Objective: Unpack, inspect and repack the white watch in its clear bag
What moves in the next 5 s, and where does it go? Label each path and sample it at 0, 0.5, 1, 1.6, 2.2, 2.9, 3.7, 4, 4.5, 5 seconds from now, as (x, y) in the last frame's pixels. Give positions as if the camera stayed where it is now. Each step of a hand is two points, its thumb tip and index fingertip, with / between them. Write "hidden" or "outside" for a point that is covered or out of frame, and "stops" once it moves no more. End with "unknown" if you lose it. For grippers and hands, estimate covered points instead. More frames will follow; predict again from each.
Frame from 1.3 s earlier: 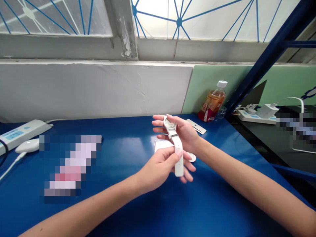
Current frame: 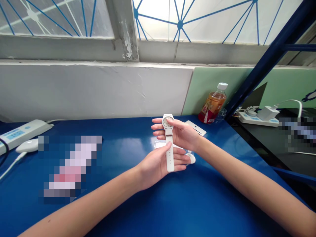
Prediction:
white wristwatch: (168, 131) (168, 133) (169, 132) (170, 133) (175, 132) (169, 129) (170, 131) (169, 131) (174, 130) (173, 129)
left hand: (172, 140)/(185, 153) (170, 144)/(185, 158) (169, 141)/(183, 153) (172, 143)/(186, 154) (175, 139)/(182, 148) (178, 144)/(185, 149) (180, 147)/(187, 153) (179, 148)/(187, 154) (170, 136)/(177, 135) (180, 145)/(178, 142)
right hand: (166, 120)/(155, 122) (165, 120)/(154, 123) (164, 120)/(155, 122) (167, 115)/(155, 120) (171, 113)/(169, 117) (165, 119)/(158, 117) (166, 119)/(156, 120) (170, 113)/(155, 120) (176, 108)/(174, 111) (167, 117)/(163, 122)

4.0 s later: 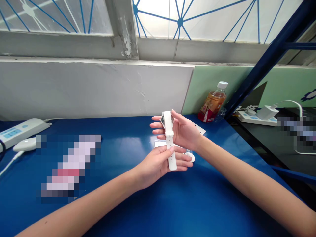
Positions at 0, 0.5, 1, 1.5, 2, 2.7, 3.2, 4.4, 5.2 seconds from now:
white wristwatch: (169, 130) (174, 129) (173, 128) (168, 130) (173, 132) (171, 133) (166, 126) (184, 144) (186, 141)
clear bag with white card and round tag: (164, 145) (164, 145) (164, 145) (164, 145) (164, 145) (164, 145) (164, 145) (176, 152) (169, 145)
left hand: (179, 147)/(187, 153) (169, 135)/(176, 134) (180, 144)/(178, 141) (177, 142)/(178, 143) (180, 145)/(184, 152) (179, 143)/(179, 149) (171, 137)/(173, 137) (170, 152)/(177, 139) (170, 151)/(167, 137)
right hand: (170, 112)/(155, 119) (176, 106)/(174, 109) (166, 115)/(162, 121) (166, 115)/(158, 120) (166, 118)/(158, 118) (171, 108)/(157, 118) (179, 116)/(172, 117) (187, 146)/(183, 140) (189, 141)/(185, 138)

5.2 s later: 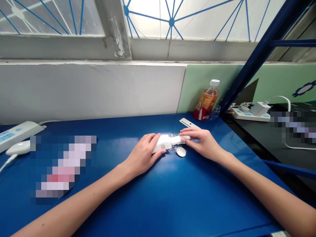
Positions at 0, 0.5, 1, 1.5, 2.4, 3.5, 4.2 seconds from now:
white wristwatch: (180, 140) (173, 141) hidden hidden hidden hidden hidden
right hand: (183, 139)/(179, 136) (180, 148)/(173, 145) (182, 150)/(172, 146) (183, 152)/(173, 146) (177, 162)/(169, 146) (176, 153)/(168, 143) (174, 157)/(167, 144)

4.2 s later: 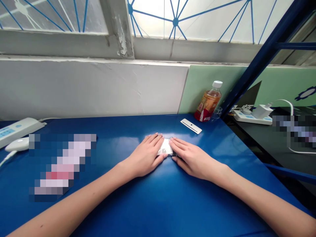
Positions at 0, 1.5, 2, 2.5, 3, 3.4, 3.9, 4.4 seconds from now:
white wristwatch: hidden hidden hidden hidden (178, 154) (173, 156) (169, 151) (169, 149)
clear bag with white card and round tag: (165, 147) (165, 146) (166, 147) (169, 142) (179, 158) (174, 158) (170, 153) (170, 152)
left hand: (167, 155)/(166, 140) (166, 154)/(165, 139) (167, 156)/(168, 140) (161, 147)/(163, 133) (173, 175)/(174, 140) (167, 172)/(174, 146) (166, 166)/(169, 140) (168, 167)/(164, 137)
right hand: (175, 157)/(167, 145) (172, 161)/(167, 144) (182, 146)/(170, 140) (186, 141)/(182, 140) (180, 136)/(178, 139) (177, 148)/(172, 137) (175, 164)/(170, 139) (176, 164)/(172, 138)

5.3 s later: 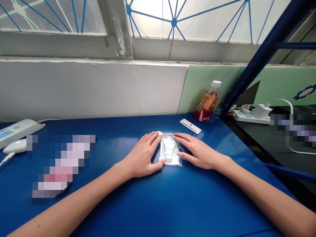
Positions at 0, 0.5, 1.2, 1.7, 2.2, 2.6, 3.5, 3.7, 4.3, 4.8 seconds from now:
clear bag with white card and round tag: (169, 151) (167, 146) (166, 147) (166, 147) (166, 148) (166, 148) (167, 145) (167, 145) (170, 147) (169, 141)
left hand: (165, 160)/(163, 136) (164, 157)/(165, 140) (164, 156)/(164, 140) (164, 157)/(166, 140) (163, 155)/(165, 141) (165, 158)/(165, 141) (162, 154)/(165, 138) (162, 153)/(165, 139) (162, 151)/(165, 144) (161, 148)/(164, 134)
right hand: (178, 155)/(172, 139) (180, 149)/(174, 138) (178, 154)/(172, 137) (178, 157)/(171, 139) (178, 156)/(172, 139) (177, 158)/(171, 136) (177, 159)/(172, 138) (176, 161)/(171, 138) (178, 152)/(171, 145) (180, 146)/(178, 133)

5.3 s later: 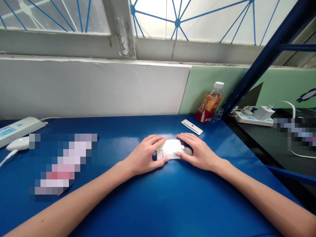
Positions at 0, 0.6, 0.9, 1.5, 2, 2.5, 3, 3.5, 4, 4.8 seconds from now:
white wristwatch: hidden hidden hidden hidden hidden hidden hidden (182, 144) (184, 145) (196, 134)
left hand: (166, 158)/(169, 140) (167, 159)/(170, 143) (167, 159)/(169, 143) (167, 160)/(169, 145) (160, 154)/(162, 142) (168, 158)/(167, 142) (167, 157)/(167, 143) (164, 153)/(164, 140) (167, 157)/(166, 138) (167, 155)/(165, 140)
right hand: (178, 152)/(175, 138) (185, 149)/(173, 141) (186, 149)/(173, 141) (185, 149)/(172, 142) (184, 144)/(179, 142) (182, 150)/(175, 145) (179, 152)/(175, 147) (187, 146)/(183, 142) (182, 153)/(177, 144) (190, 135)/(191, 139)

